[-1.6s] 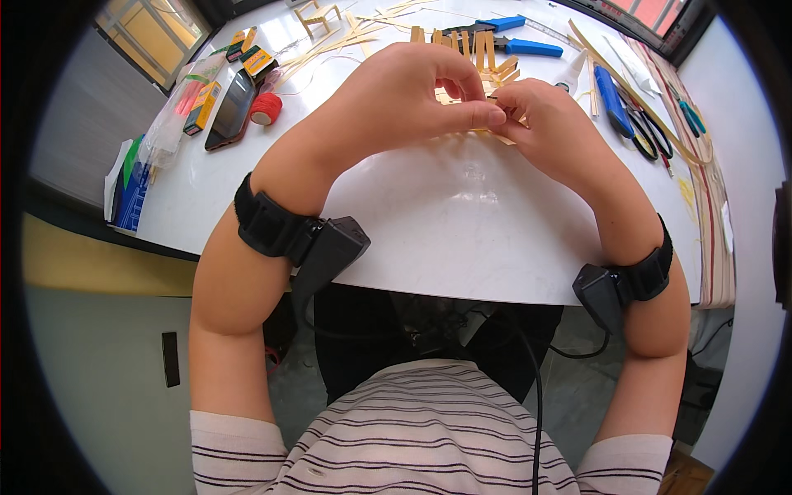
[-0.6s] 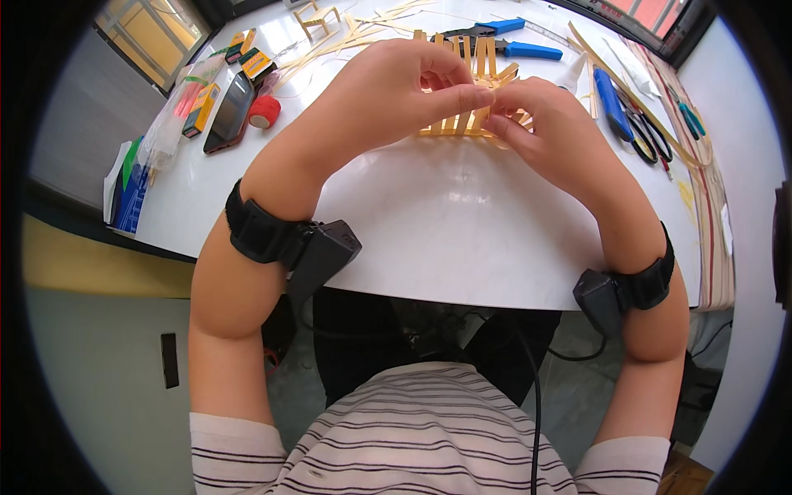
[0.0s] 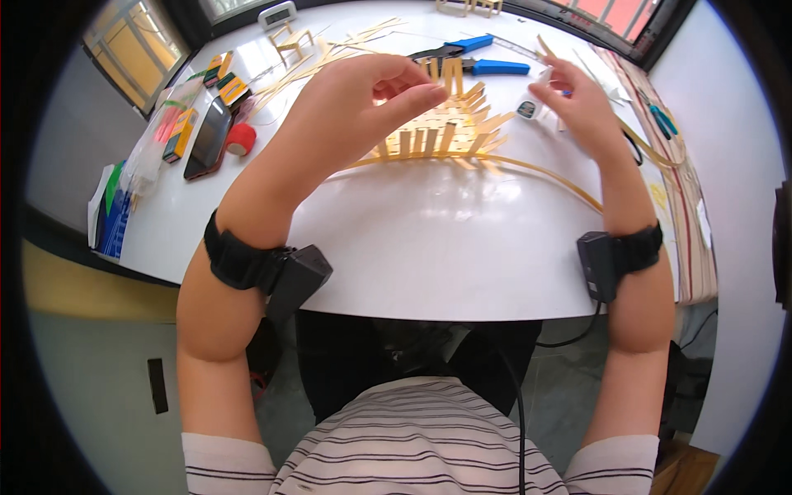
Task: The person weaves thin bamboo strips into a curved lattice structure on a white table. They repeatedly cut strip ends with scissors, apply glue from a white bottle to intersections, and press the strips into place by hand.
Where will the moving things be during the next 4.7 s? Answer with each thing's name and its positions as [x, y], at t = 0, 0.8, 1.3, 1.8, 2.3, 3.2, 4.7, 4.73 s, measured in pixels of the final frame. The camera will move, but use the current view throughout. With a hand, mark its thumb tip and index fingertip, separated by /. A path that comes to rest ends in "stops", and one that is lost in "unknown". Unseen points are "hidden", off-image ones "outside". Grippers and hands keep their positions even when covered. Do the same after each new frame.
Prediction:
white glue bottle: [532, 105] [482, 99] [501, 85] [530, 67] [522, 114] [466, 165] [438, 169] [438, 169]
small white glue cap: [547, 75] [434, 78] [380, 90] [334, 105] [297, 119] stops
left hand: [441, 99]/[420, 92] [429, 91]/[442, 66] [311, 72]/[305, 68] [392, 86]/[374, 66] [429, 194]/[422, 157] [417, 220]/[427, 147] [429, 217]/[434, 144] [430, 218]/[435, 144]
right hand: [529, 86]/[544, 64] [488, 107]/[485, 96] [506, 90]/[497, 83] [538, 68]/[523, 63] [537, 121]/[527, 104] [495, 167]/[478, 149] [481, 173]/[456, 151] [481, 172]/[456, 150]

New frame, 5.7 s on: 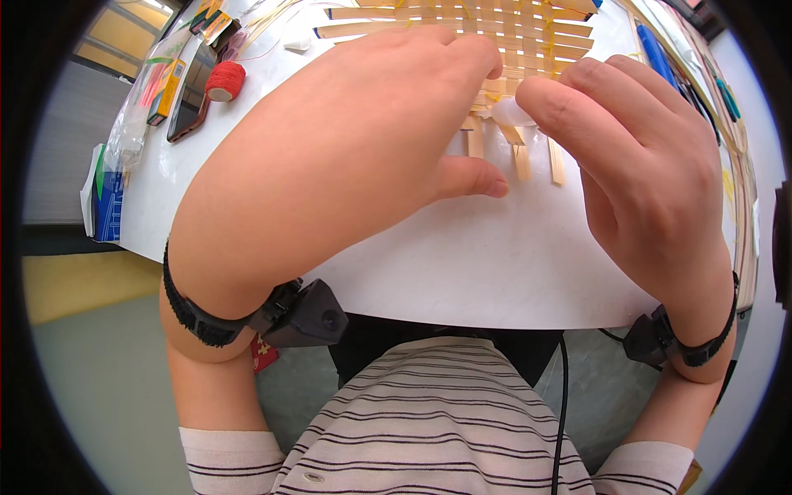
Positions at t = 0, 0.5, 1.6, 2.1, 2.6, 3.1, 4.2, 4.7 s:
woven bamboo lattice: [488, 52] [487, 52] [472, 57] [461, 44] [461, 48] [449, 49] [473, 49] [453, 36]
white glue bottle: [517, 111] [519, 112] [648, 19] [663, 22] [633, 25] [603, 42] [619, 28] [619, 28]
small white glue cap: [297, 46] [297, 46] [297, 46] [297, 46] [297, 46] [297, 46] [297, 46] [332, 43]
left hand: [466, 174]/[482, 81] [468, 174]/[482, 79] [470, 87]/[442, 69] [466, 81]/[460, 58] [473, 88]/[470, 67] [490, 83]/[489, 65] [523, 81]/[529, 67] [582, 48]/[591, 42]
right hand: [572, 122]/[541, 91] [571, 119]/[543, 86] [665, 21]/[638, 16] [675, 27]/[656, 22] [636, 32]/[631, 30] [608, 47]/[616, 49] outside [346, 50]/[352, 29]

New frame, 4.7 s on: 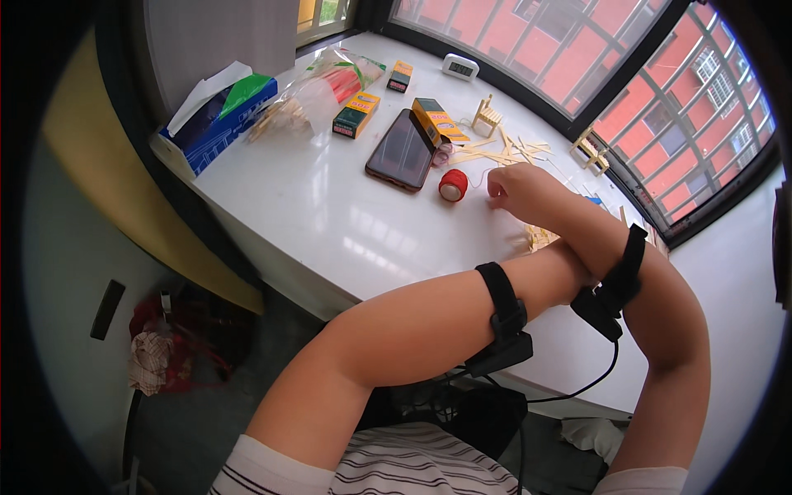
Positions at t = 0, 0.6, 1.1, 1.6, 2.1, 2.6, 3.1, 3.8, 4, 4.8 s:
woven bamboo lattice: [547, 238] [556, 249] [561, 251] [562, 251] [562, 251] [562, 251] [562, 252] [564, 254] [562, 255] [571, 260]
small white glue cap: [493, 202] [646, 190] [641, 241] [635, 243] [634, 243] [627, 244] [627, 245] [633, 244] stops
left hand: [605, 272]/[609, 269] [571, 278]/[565, 273] [569, 280]/[568, 273] [567, 282]/[568, 272] [565, 280]/[567, 271] [565, 280]/[568, 272] [569, 278]/[570, 272] [567, 280]/[569, 272] [566, 278]/[569, 270] [568, 274]/[563, 266]
right hand: [493, 210]/[498, 197] [646, 186]/[646, 181] [645, 236]/[643, 234] [638, 239]/[636, 236] [639, 238]/[637, 235] [628, 242]/[626, 240] [624, 247]/[624, 245] [638, 246]/[634, 238] [597, 280]/[598, 261] [616, 272]/[616, 263]

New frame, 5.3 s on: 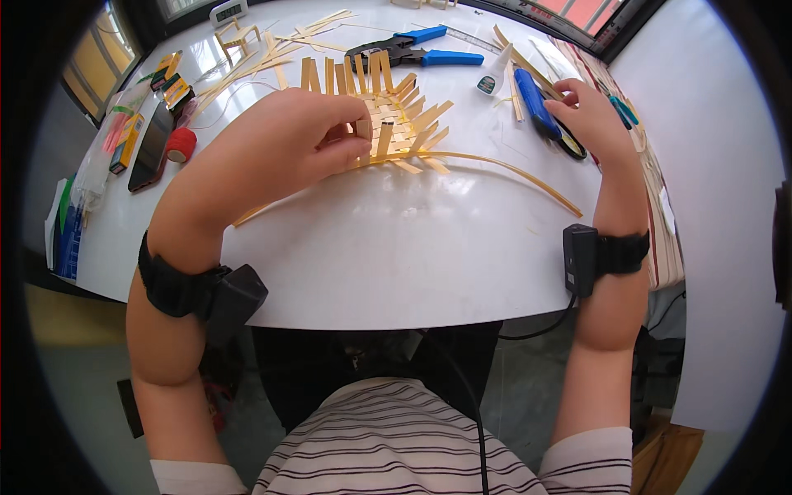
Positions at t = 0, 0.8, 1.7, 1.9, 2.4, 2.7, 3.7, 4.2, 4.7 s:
black-handled scissors: [564, 134] [564, 134] [564, 134] [564, 134] [564, 134] [564, 134] [605, 132] [570, 173] [438, 210]
right hand: [547, 102]/[557, 94] [572, 118]/[571, 103] [554, 77]/[556, 69] [549, 90]/[554, 79] [564, 88]/[567, 80] [566, 86]/[568, 76] [598, 130]/[597, 119] [567, 157]/[534, 97] [483, 236]/[457, 191]

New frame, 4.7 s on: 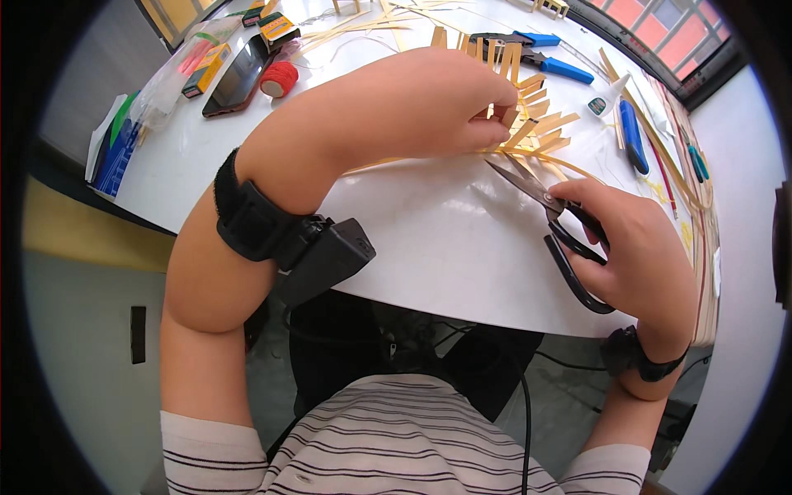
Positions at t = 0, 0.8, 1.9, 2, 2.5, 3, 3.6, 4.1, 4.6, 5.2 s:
black-handled scissors: [559, 215] [551, 211] [547, 207] [548, 206] [625, 154] [566, 149] [588, 139] [557, 142] [558, 149] [557, 152]
left hand: [497, 135]/[486, 119] [494, 136]/[483, 122] [495, 132]/[482, 120] [495, 131]/[483, 120] [476, 145]/[473, 136] stops
right hand: [580, 251]/[567, 202] [573, 245]/[564, 205] [555, 232]/[553, 195] [555, 230]/[554, 196] [606, 191]/[605, 127] [584, 178]/[565, 132] [601, 169]/[587, 123] [586, 166]/[553, 122] [582, 171]/[558, 132] [582, 177]/[557, 133]

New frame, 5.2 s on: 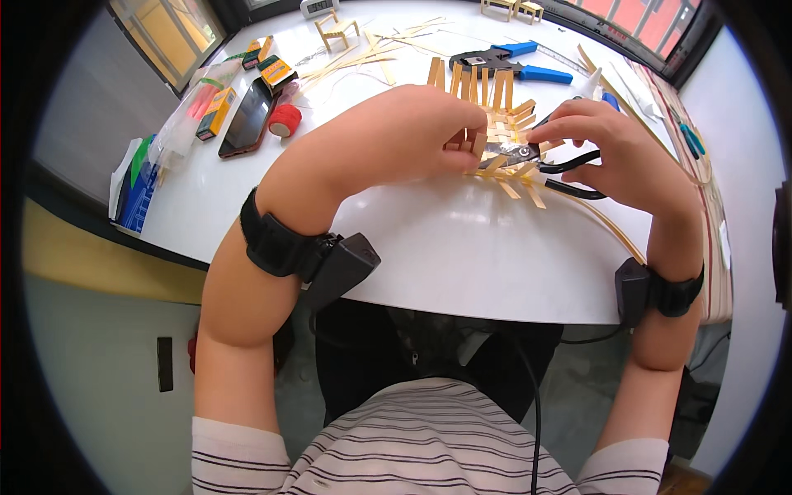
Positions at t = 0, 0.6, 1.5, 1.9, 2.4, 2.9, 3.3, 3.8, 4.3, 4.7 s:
left hand: [467, 162]/[460, 148] [465, 162]/[461, 149] [470, 158]/[466, 143] [472, 157]/[465, 142] [470, 158]/[466, 145] [470, 161]/[466, 146] [473, 159]/[468, 143] [472, 161]/[466, 143] [473, 161]/[467, 144] [490, 164]/[475, 140]

